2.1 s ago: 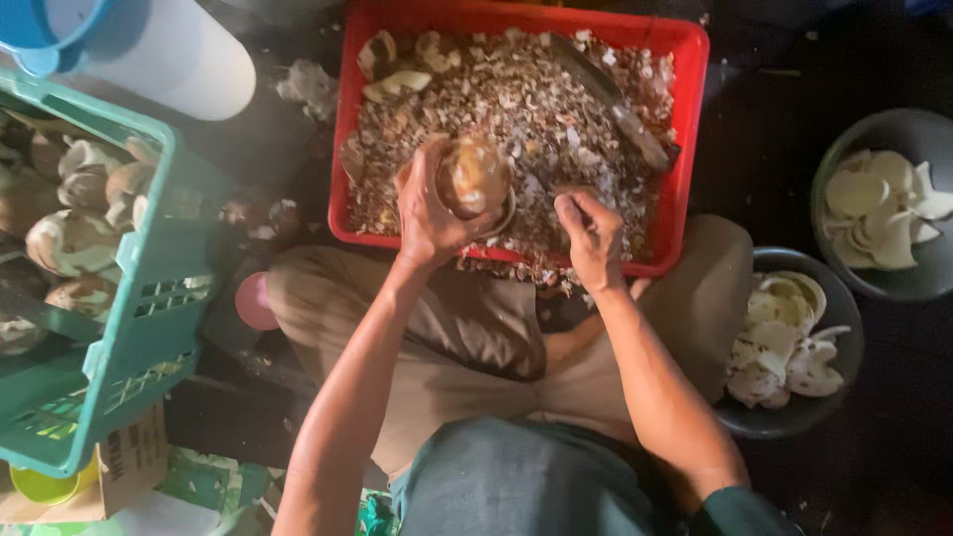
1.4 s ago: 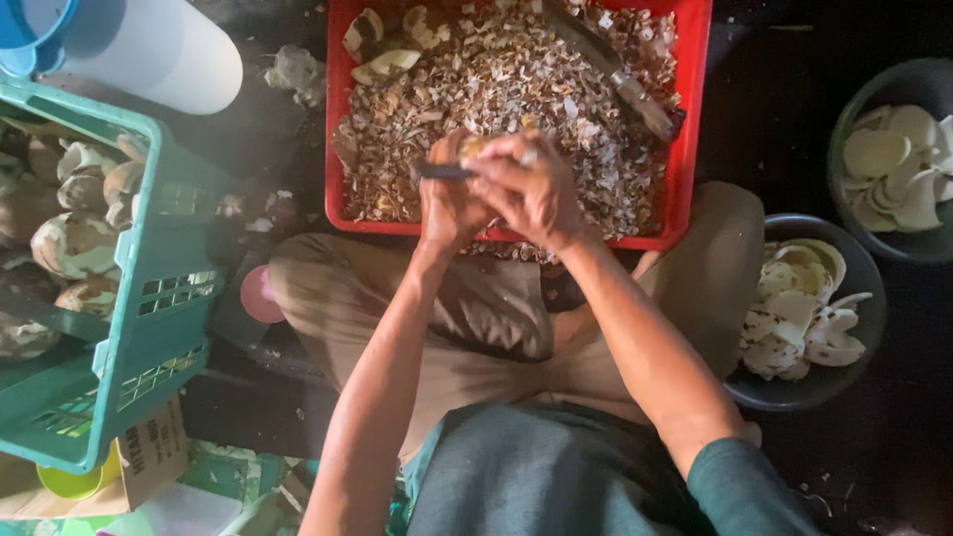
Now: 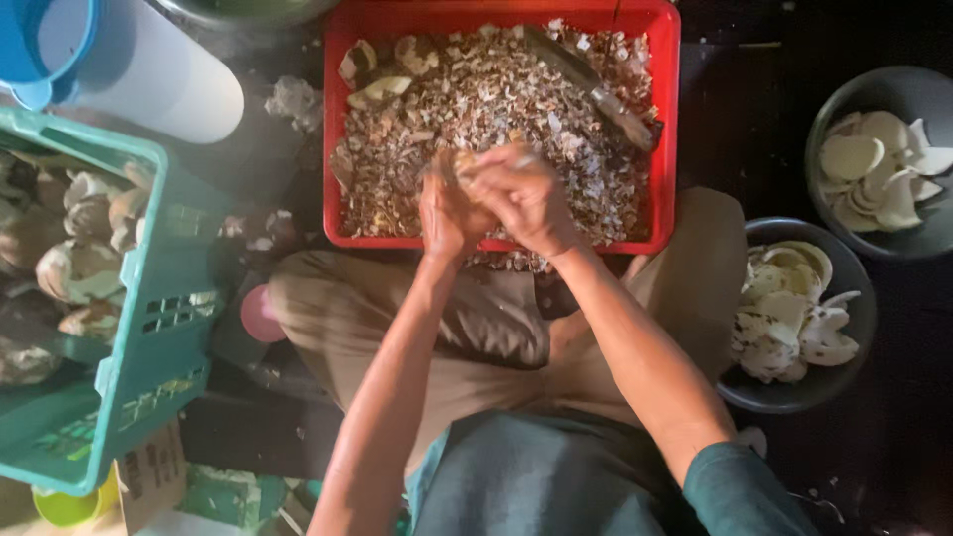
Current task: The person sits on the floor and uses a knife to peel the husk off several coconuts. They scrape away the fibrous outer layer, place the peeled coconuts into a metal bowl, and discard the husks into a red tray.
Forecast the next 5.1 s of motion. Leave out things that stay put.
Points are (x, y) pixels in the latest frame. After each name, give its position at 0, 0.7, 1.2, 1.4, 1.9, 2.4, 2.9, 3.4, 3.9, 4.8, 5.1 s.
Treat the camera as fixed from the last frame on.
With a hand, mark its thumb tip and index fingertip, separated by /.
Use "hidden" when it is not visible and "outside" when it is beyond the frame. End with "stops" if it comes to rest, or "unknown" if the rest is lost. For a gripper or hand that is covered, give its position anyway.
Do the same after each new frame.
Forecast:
small black paring knife: hidden (467, 149) (496, 154) (509, 157) (450, 183) (463, 180) (477, 153) (442, 191) (508, 140) (480, 147) (439, 174)
left hand: (507, 189)/(455, 141) (514, 195)/(463, 140) (504, 200)/(466, 144) (510, 206)/(459, 141) (499, 199)/(456, 145) (505, 203)/(459, 157) (501, 229)/(458, 148) (495, 205)/(455, 159) (509, 212)/(440, 155) (502, 197)/(467, 159) (503, 214)/(474, 177)
right hand: (483, 180)/(478, 180) (489, 165)/(488, 170) (498, 172)/(494, 179) (517, 162)/(507, 168) (478, 177)/(480, 180) (487, 179)/(483, 171) (494, 168)/(493, 166) (458, 185)/(457, 174) (518, 146)/(515, 152) (485, 161)/(487, 158) (458, 168)/(454, 163)

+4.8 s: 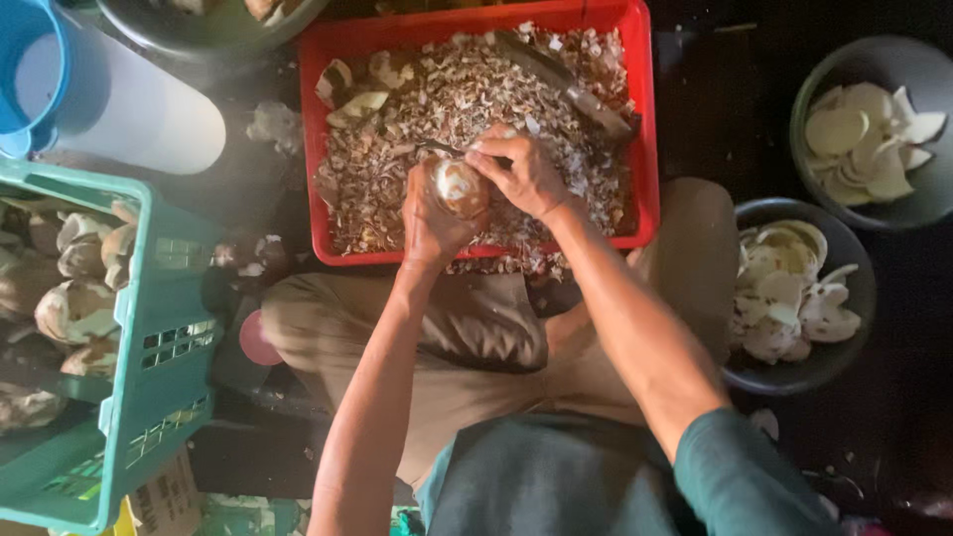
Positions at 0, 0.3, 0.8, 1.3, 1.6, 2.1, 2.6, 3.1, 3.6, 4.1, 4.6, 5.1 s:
partly peeled coconut: (457, 186) (446, 196) (451, 188) (467, 182) (453, 183) (453, 176) (464, 168) (460, 175) (450, 176) (457, 177) (463, 188) (454, 189)
small black paring knife: (459, 152) (419, 182) (426, 184) (434, 186) (438, 187) (435, 182) (470, 151) (455, 164) (440, 178) (433, 170) (492, 167) (503, 165)
left hand: (486, 199)/(447, 164) (489, 216)/(457, 181) (490, 210)/(439, 173) (494, 221)/(426, 139) (494, 207)/(459, 166) (445, 183)/(440, 177) (488, 185)/(438, 162) (487, 186)/(435, 157) (489, 193)/(442, 148) (490, 194)/(449, 151) (486, 211)/(459, 143) (485, 210)/(441, 151)
right hand: (465, 165)/(467, 162) (438, 175)/(435, 169) (441, 183)/(435, 173) (499, 155)/(497, 156) (461, 180)/(460, 177) (462, 184)/(461, 177) (482, 174)/(481, 169) (488, 169)/(484, 164) (467, 175)/(465, 170) (452, 168)/(445, 157) (507, 177)/(510, 170) (582, 104)/(593, 79)

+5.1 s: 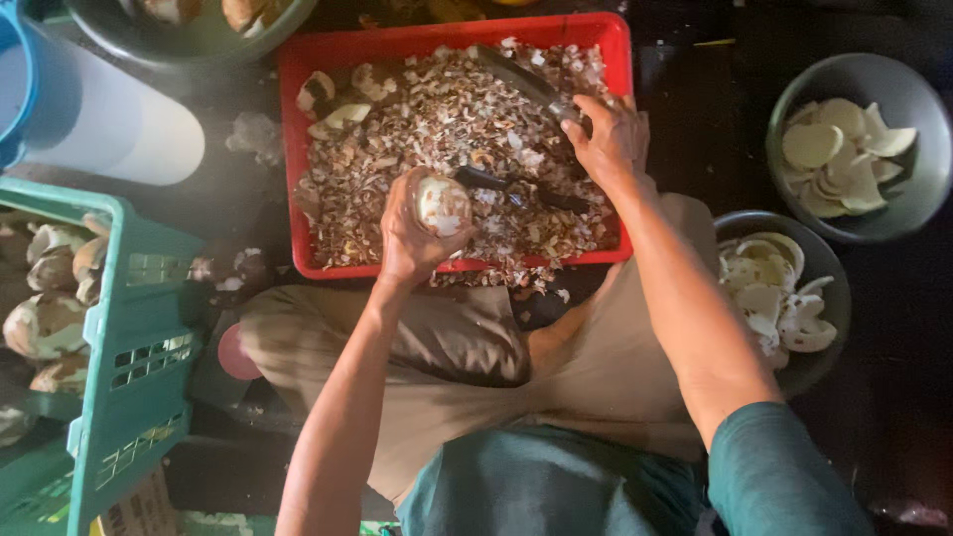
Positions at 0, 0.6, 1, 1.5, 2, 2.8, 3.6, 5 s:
large broad-bladed knife: (548, 97) (508, 148) (433, 235) (433, 209) (482, 194) (464, 201) (508, 189) (543, 188)
left hand: (474, 226)/(429, 168) (473, 227)/(427, 175) (463, 222)/(415, 175) (462, 223)/(420, 173) (471, 235)/(403, 169) (470, 224)/(432, 188) (476, 232)/(413, 169) (476, 227)/(405, 162)
right hand: (567, 121)/(578, 97) (548, 172)/(555, 160) (490, 236)/(497, 219) (488, 210)/(496, 193) (530, 205)/(535, 202) (508, 215)/(515, 207) (532, 210)/(537, 212) (560, 201)/(563, 213)

